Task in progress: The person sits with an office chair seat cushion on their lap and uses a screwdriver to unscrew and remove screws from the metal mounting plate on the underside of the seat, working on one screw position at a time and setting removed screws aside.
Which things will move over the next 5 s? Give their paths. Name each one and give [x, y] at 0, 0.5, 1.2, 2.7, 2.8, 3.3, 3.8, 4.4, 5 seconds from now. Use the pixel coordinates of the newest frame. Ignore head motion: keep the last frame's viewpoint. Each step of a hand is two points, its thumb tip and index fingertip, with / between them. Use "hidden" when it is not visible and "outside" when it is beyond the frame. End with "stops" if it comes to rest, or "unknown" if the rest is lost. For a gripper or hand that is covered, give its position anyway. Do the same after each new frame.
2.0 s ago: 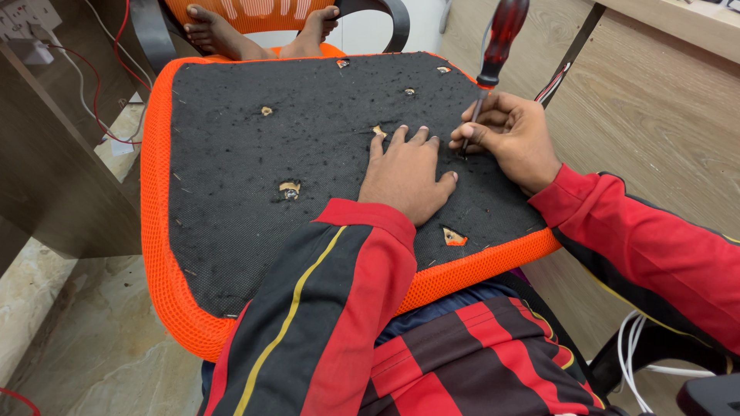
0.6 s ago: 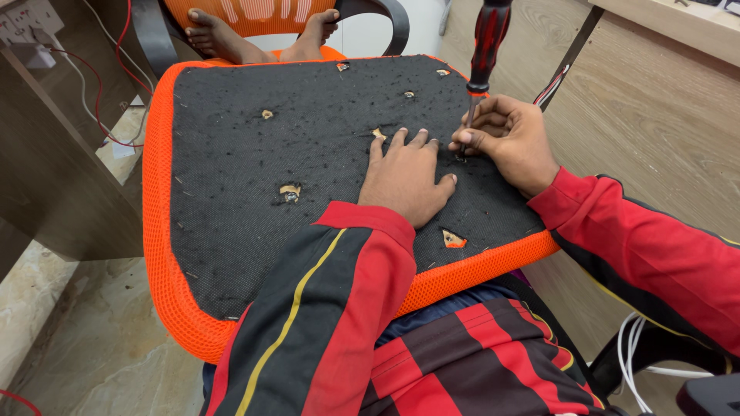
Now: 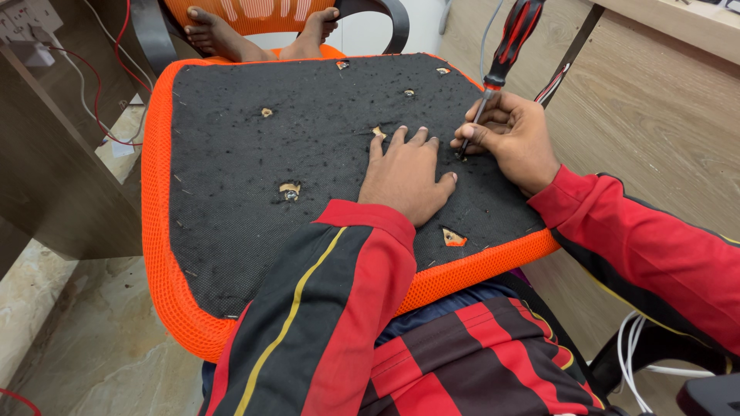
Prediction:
red and black screwdriver: [497, 75] [506, 74] [516, 70] [505, 65] [506, 66] [511, 64] stops
left hand: [452, 179]/[432, 140] [357, 138]/[315, 104] [343, 135]/[288, 101] [352, 142]/[311, 106] [351, 142]/[313, 107] [356, 142]/[327, 104] [356, 143]/[328, 106] [387, 158]/[356, 118] [399, 169]/[372, 126]
right hand: [467, 126]/[470, 117] [471, 126]/[474, 118] [478, 119]/[481, 113] [480, 114]/[480, 112] [482, 113]/[480, 112] [484, 114]/[485, 108] [486, 132]/[485, 121] stops

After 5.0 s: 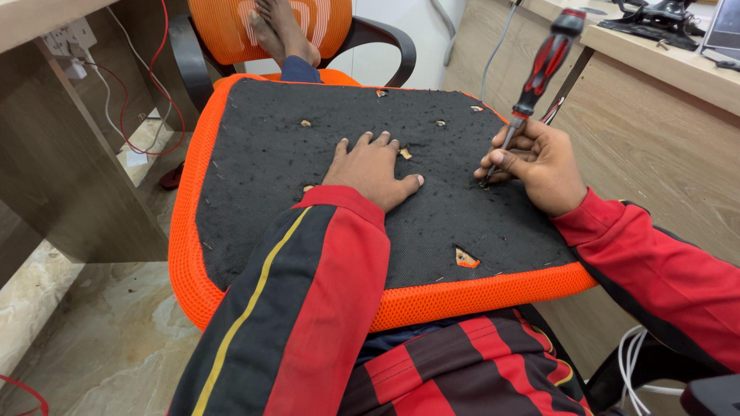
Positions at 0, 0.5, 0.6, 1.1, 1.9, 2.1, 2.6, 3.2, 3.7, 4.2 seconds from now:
right hand: [496, 154]/[496, 142] [501, 147]/[501, 138] [502, 146]/[503, 138] [494, 155]/[494, 143] [497, 151]/[498, 142] [494, 155]/[495, 145] [492, 154]/[491, 144] [490, 155]/[487, 146] [493, 156]/[492, 144] [504, 141]/[504, 131]

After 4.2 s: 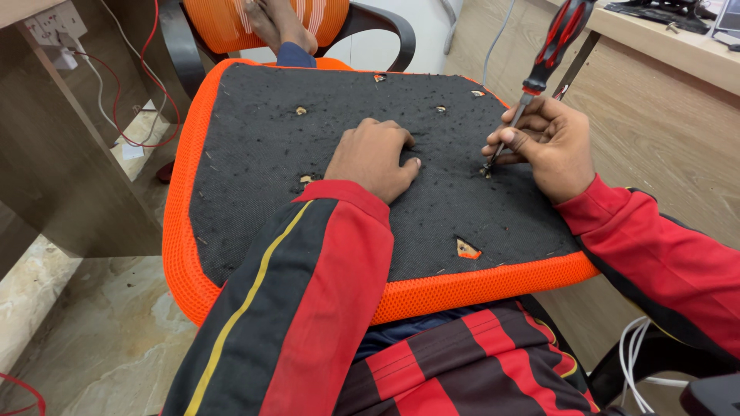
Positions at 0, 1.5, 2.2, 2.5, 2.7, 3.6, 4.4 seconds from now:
red and black screwdriver: [536, 81] [535, 89] [539, 76] [527, 84] [529, 86] [533, 86] [552, 84]
left hand: [415, 163]/[408, 147] [398, 154]/[385, 134] [410, 157]/[400, 132] [412, 157]/[404, 140] [414, 159]/[407, 143] [413, 162]/[409, 144] [411, 155]/[410, 146]

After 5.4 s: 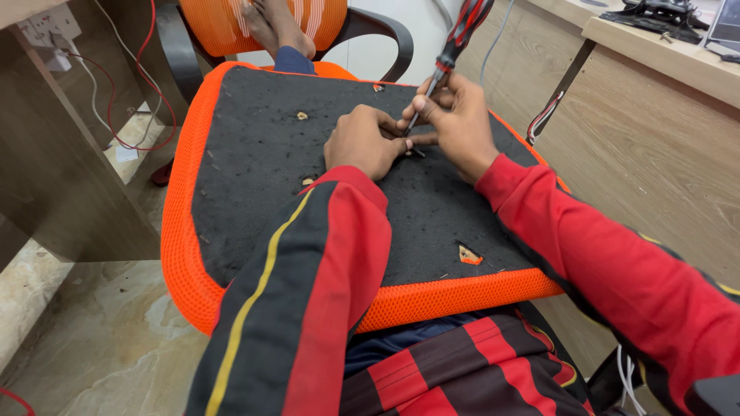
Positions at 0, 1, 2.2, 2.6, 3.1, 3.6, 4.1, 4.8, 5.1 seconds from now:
red and black screwdriver: [446, 60] [435, 68] [397, 64] [404, 65] [395, 62] [437, 67] [432, 62] stops
orange chair seat cushion with black underside: [364, 185] [364, 185] [359, 188] [357, 193] [362, 194] [351, 192] stops
left hand: [409, 146]/[399, 133] [381, 139]/[355, 122] [236, 126]/[203, 117] [220, 132]/[184, 128] [230, 142]/[197, 129] [394, 111]/[363, 105] [381, 121]/[376, 95] [397, 122]/[382, 92] [398, 122]/[389, 108]
right hand: [419, 98]/[420, 92] [411, 111]/[414, 108] [387, 118]/[392, 118] [392, 108]/[394, 108] [389, 108]/[392, 108] [406, 96]/[408, 99] [403, 93]/[404, 93] [407, 96]/[409, 97] [405, 94]/[412, 95]

